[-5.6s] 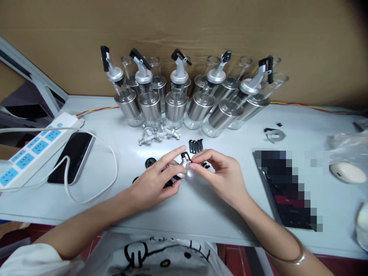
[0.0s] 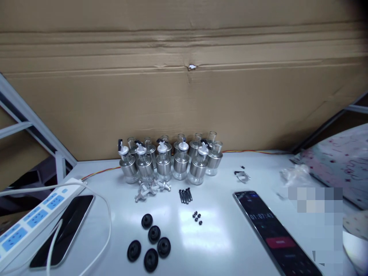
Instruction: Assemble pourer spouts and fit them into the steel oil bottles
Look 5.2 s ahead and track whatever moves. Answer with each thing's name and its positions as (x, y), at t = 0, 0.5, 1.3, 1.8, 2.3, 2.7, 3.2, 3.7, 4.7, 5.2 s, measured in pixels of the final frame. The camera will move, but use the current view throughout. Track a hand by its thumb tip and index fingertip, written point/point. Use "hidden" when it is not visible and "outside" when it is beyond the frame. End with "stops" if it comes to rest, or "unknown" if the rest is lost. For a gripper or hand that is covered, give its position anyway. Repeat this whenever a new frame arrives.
silver pourer spout with black stopper: hidden hidden (226, 153) (228, 182) (189, 187) (185, 184) (187, 171) (181, 178) (178, 187) (176, 195)
black spout lever: hidden hidden hidden (225, 179) (187, 186) (184, 182) hidden hidden hidden hidden
steel and glass oil bottle: (213, 161) (213, 161) (214, 162) (207, 188) (188, 239) (185, 237) (186, 241) (188, 244) (185, 257) (186, 261)

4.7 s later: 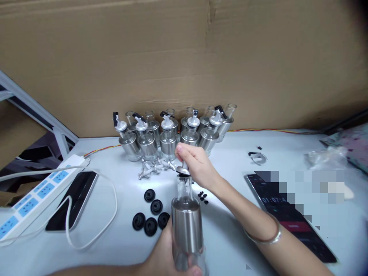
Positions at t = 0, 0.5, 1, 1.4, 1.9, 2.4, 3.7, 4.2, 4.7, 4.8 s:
silver pourer spout with black stopper: (183, 169) (182, 177) (196, 192) (254, 144) (247, 128) (239, 120) stops
black spout lever: hidden hidden (197, 173) (271, 127) (255, 116) (245, 109) (242, 107) stops
steel and glass oil bottle: (187, 228) (188, 232) (196, 235) (232, 169) (232, 149) (227, 140) stops
silver pourer spout body: (170, 165) (170, 165) (170, 165) (170, 165) (170, 165) (170, 165) (165, 171) (172, 158) (166, 166) (168, 164)
left hand: (201, 275)/(196, 234) outside/(196, 236) outside/(197, 217) (199, 244)/(196, 221) (200, 242)/(197, 225) (209, 267)/(203, 246) (149, 179)/(149, 170) (149, 179)/(147, 165) (150, 178)/(149, 164) (149, 176)/(147, 163)
right hand: (175, 145)/(185, 161) (167, 157)/(184, 168) (171, 183)/(192, 186) (236, 130)/(257, 138) (243, 119)/(250, 119) (246, 120)/(243, 112) (170, 180)/(163, 175) (175, 163)/(171, 163) (172, 168)/(169, 170) (174, 166)/(170, 168)

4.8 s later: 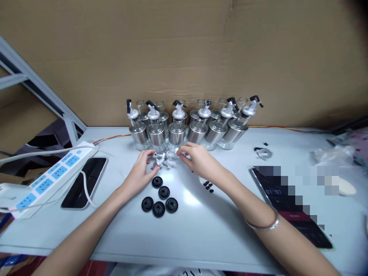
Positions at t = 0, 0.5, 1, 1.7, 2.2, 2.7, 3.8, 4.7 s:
silver pourer spout body: (177, 153) (181, 163) (186, 163) (188, 163) (191, 187) (186, 194) (189, 197) (184, 189)
left hand: (157, 164)/(155, 152) (159, 170)/(165, 167) (171, 224)/(174, 188) (173, 202)/(177, 193) (173, 216)/(180, 182) (167, 195)/(177, 176) (158, 203)/(180, 182) (177, 206)/(181, 183)
right hand: (181, 155)/(177, 157) (186, 164)/(182, 164) (192, 166)/(186, 166) (193, 165)/(188, 166) (192, 185)/(192, 190) (187, 195)/(189, 196) (190, 205)/(194, 201) (186, 192)/(189, 190)

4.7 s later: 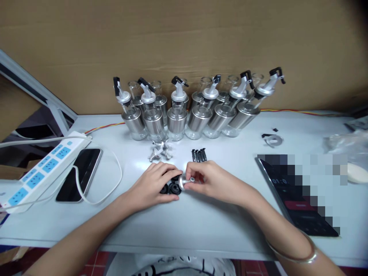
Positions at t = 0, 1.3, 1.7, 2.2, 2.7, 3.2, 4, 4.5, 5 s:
silver pourer spout body: (185, 182) (182, 174) (181, 181) (180, 180) (182, 183) (181, 181) stops
black rubber stopper: (175, 179) (172, 176) (172, 183) stops
small black spout cap: hidden hidden hidden hidden (207, 170) (208, 168) (191, 168) stops
left hand: (177, 197)/(181, 174) (173, 183)/(177, 167) (175, 186)/(180, 174) (178, 193)/(177, 175) (180, 195)/(176, 184) (180, 193)/(175, 182) (179, 190)/(175, 179) stops
right hand: (187, 184)/(190, 182) (189, 166)/(180, 163) (185, 178)/(180, 171) (182, 172)/(189, 177) (207, 158)/(209, 165) (210, 166)/(209, 170) (194, 167)/(191, 169) (193, 166)/(190, 169) (195, 169)/(191, 170)

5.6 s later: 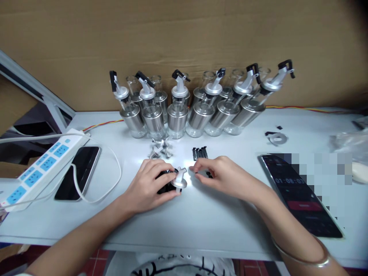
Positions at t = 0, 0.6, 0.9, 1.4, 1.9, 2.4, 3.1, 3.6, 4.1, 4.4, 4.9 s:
silver pourer spout body: (180, 179) (180, 179) (181, 179) (181, 180) (181, 180) (180, 181) (180, 182) (180, 183) (182, 184) (186, 180) (189, 177)
small black spout cap: (192, 170) (201, 175) (200, 183) (200, 172) (191, 169) (188, 170) (189, 171) (191, 173) (191, 174) (198, 170) (201, 168)
right hand: (199, 176)/(194, 176) (204, 178)/(199, 181) (206, 184)/(203, 187) (205, 176)/(203, 178) (193, 168)/(195, 169) (189, 173)/(187, 170) (189, 173)/(186, 169) (192, 174)/(186, 165) (192, 178)/(179, 176) (200, 173)/(187, 172) (201, 170)/(190, 168)

